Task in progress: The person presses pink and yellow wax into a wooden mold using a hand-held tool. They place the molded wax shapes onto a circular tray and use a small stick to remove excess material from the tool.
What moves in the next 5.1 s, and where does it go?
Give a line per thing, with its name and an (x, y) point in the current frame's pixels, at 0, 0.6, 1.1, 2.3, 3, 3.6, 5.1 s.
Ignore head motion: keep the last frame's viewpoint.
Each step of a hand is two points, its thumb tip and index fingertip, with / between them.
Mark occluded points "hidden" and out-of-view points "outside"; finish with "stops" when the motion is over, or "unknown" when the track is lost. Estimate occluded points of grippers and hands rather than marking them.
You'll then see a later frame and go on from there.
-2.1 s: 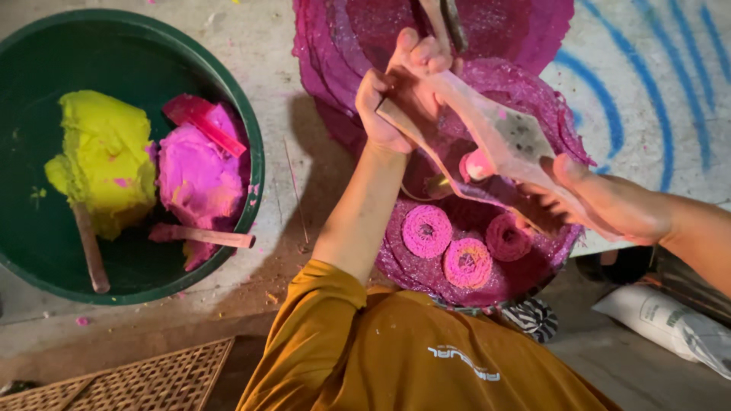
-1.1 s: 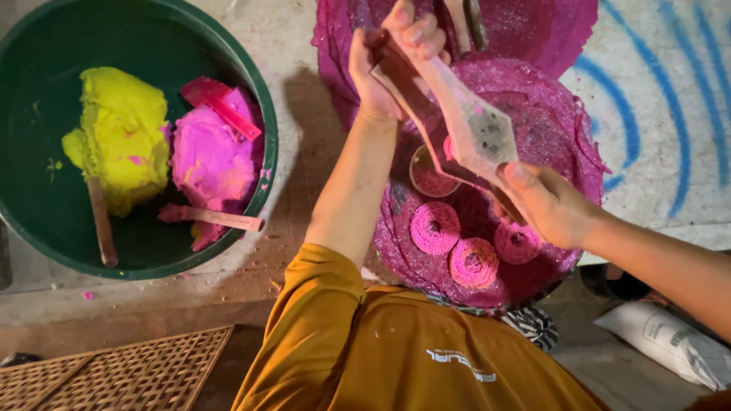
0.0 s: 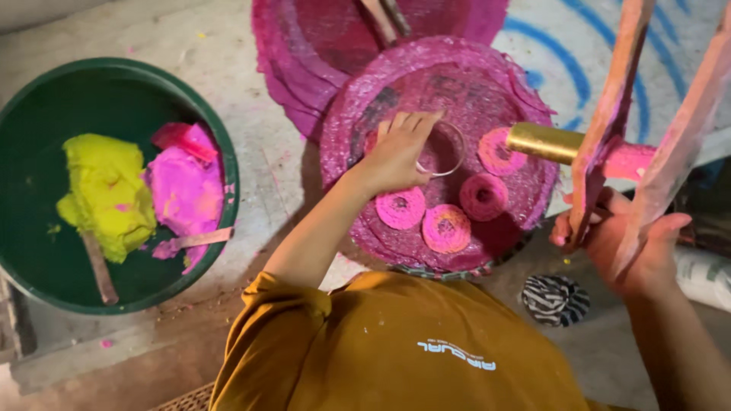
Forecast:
pink-stained wooden press with brass nozzle: (611, 158) (491, 178) (465, 159) (566, 125) (644, 178) (613, 175) (592, 203)
white plastic ring: (439, 148) (432, 177) (432, 177) (442, 170) (427, 94) (371, 147) (368, 149)
round magenta mesh tray: (440, 158) (440, 158) (440, 158) (440, 158) (443, 168) (442, 173) (439, 176)
left hand: (427, 179)/(440, 109) (383, 69)/(435, 78) (371, 92)/(389, 99) (442, 200)/(446, 125) (373, 112)/(375, 78) (416, 203)/(419, 168) (354, 144)/(344, 125)
right hand: (694, 227)/(571, 203) (546, 185)/(510, 213) (507, 166)/(523, 216) (632, 164)/(557, 180) (687, 234)/(593, 221) (654, 229)/(569, 215) (627, 255)/(552, 237)

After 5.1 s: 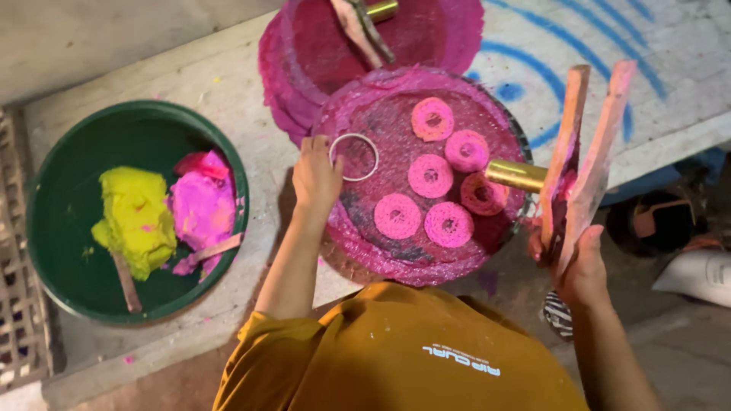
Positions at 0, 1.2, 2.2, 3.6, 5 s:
pink-stained wooden press with brass nozzle: (568, 183) (361, 143) (396, 104) (35, 362) (64, 302)
white plastic ring: (353, 158) (365, 176) (364, 176) (312, 206) (312, 206)
round magenta mesh tray: (420, 175) (403, 175) stops
pink-tipped wooden stick: (210, 251) (210, 251) (210, 251) (210, 251) (245, 225)
left hand: (341, 156)/(330, 139) (261, 112)/(278, 122) (354, 152)/(326, 134) (82, 401)/(122, 348) (78, 292)/(42, 291)
right hand: (606, 227)/(537, 221) (393, 143)/(409, 160) (435, 119)/(435, 136) (23, 240)/outside (238, 255)/(247, 249)

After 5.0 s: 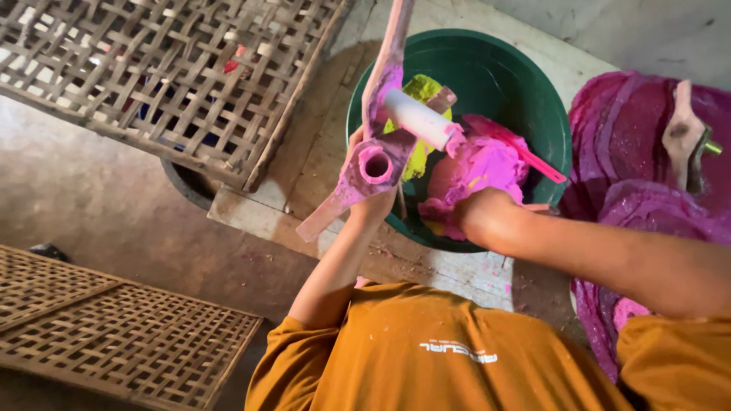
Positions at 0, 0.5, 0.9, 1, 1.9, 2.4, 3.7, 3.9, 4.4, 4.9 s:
pink-stained wooden press with brass nozzle: (383, 148) (402, 153) (436, 199) (433, 185) (405, 109) (410, 115) (409, 133) (389, 126) (331, 92) (634, 295)
pink-tipped wooden stick: (503, 208) (561, 225) (588, 241) (615, 245) (464, 213) (481, 190) (467, 171) (447, 206) (471, 219) (482, 221)
left hand: (403, 153)/(378, 126) (416, 168)/(400, 139) (442, 220)/(445, 176) (436, 212)/(436, 175) (420, 143)/(404, 101) (416, 138)/(396, 85) (415, 152)/(402, 103) (404, 145)/(387, 93) (358, 123)/(351, 102) (546, 324)/(572, 308)
right hand: (468, 221)/(471, 220) (569, 234)/(539, 223) (518, 247)/(507, 229) (552, 253)/(531, 229) (474, 235)/(469, 200) (497, 212)/(486, 190) (481, 204)/(473, 163) (464, 229)/(454, 205) (477, 240)/(470, 206) outside/(728, 226)

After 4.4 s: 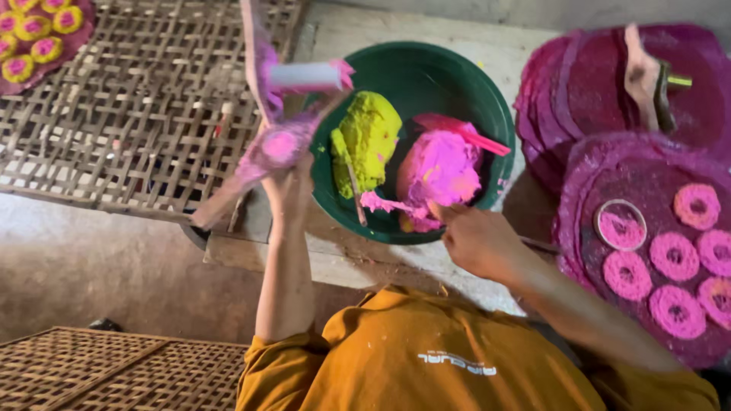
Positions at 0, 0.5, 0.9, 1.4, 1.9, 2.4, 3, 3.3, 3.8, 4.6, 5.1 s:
pink-stained wooden press with brass nozzle: (278, 128) (611, 254) (703, 352) outside outside (697, 240) (679, 266) outside outside outside (719, 196)
white plastic ring: (621, 225) (621, 225) (621, 225) (621, 225) (621, 225) (621, 225) (621, 225) (613, 248) (643, 232) (640, 216) (640, 216)
left hand: (309, 149)/(298, 132) (519, 301)/(545, 281) (628, 355)/(645, 329) (726, 282)/outside (689, 167)/(726, 156) (630, 151)/(649, 149) (617, 160)/(660, 175) (588, 266)/(623, 209) (610, 261)/(653, 198) (685, 129)/outside (610, 121)/(642, 122)
right hand: (442, 232)/(430, 202) (693, 238)/(653, 165) (707, 392)/outside outside/(726, 314) outside/(726, 309) (725, 297)/(663, 296) (706, 318)/(654, 332) outside/(717, 356) outside outside/(685, 277) (726, 231)/(689, 272)

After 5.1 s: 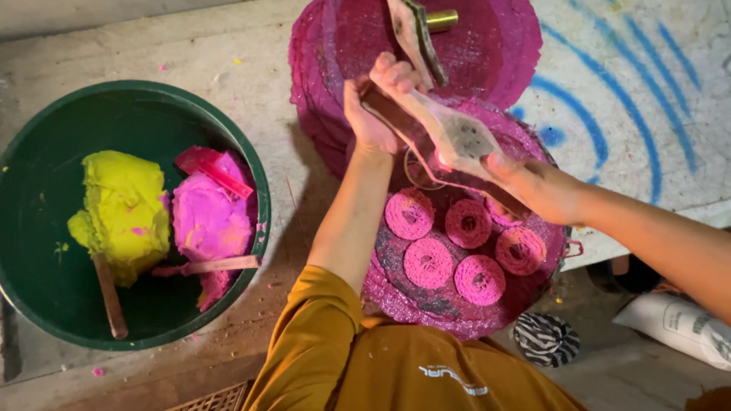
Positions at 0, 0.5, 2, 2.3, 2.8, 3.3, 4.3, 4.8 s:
pink-stained wooden press with brass nozzle: (455, 143) (453, 135) (580, 144) (591, 154) (587, 157) stops
yellow-stained wooden press with brass nozzle: (411, 27) (411, 27) (411, 27) (411, 27) (411, 27) (411, 27) (429, 174) (422, 173)
white plastic ring: (427, 167) (427, 167) (333, 217) (305, 271) (312, 271) stops
round magenta mesh tray: (457, 219) (457, 219) (457, 219) (457, 219) (464, 215) (477, 219) (448, 222) (448, 222)
left hand: (350, 80)/(379, 70) (371, 55)/(389, 55) (353, 233)/(293, 193) (324, 275)/(273, 255) (380, 225)/(378, 194) (405, 210)/(395, 179) (345, 111)/(360, 134) (341, 110)/(351, 135)
right hand: (497, 156)/(495, 199) (487, 158)/(489, 185) (568, 173)/(602, 175) (564, 149)/(578, 131) (443, 189)/(421, 180) (463, 87)/(467, 64) (476, 178)/(474, 199) (459, 185)/(455, 184)

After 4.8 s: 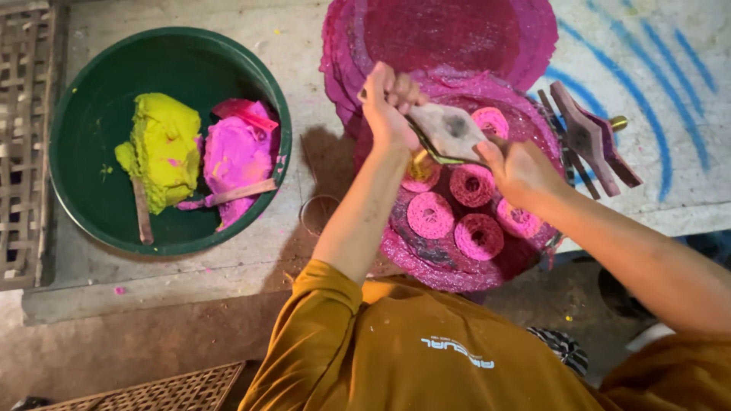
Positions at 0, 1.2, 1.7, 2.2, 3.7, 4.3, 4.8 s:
yellow-stained wooden press with brass nozzle: (448, 137) (321, 377) (124, 317) (65, 202) (79, 192) (96, 186) (49, 222)
yellow-tipped wooden stick: (142, 210) (142, 210) (142, 210) (160, 227) (78, 188) outside outside
left hand: (379, 67)/(386, 91) (337, 314)/(354, 304) (109, 319)/(134, 308) (121, 214)/(109, 196) (114, 201)/(64, 166) (102, 198)/(62, 165) (64, 230)/(59, 191)
right hand: (481, 145)/(479, 150) (369, 328)/(347, 283) (240, 301)/(254, 272) (199, 207)/(223, 185) (190, 153)/(197, 158) (86, 173)/(92, 169) (116, 196)/(107, 184)

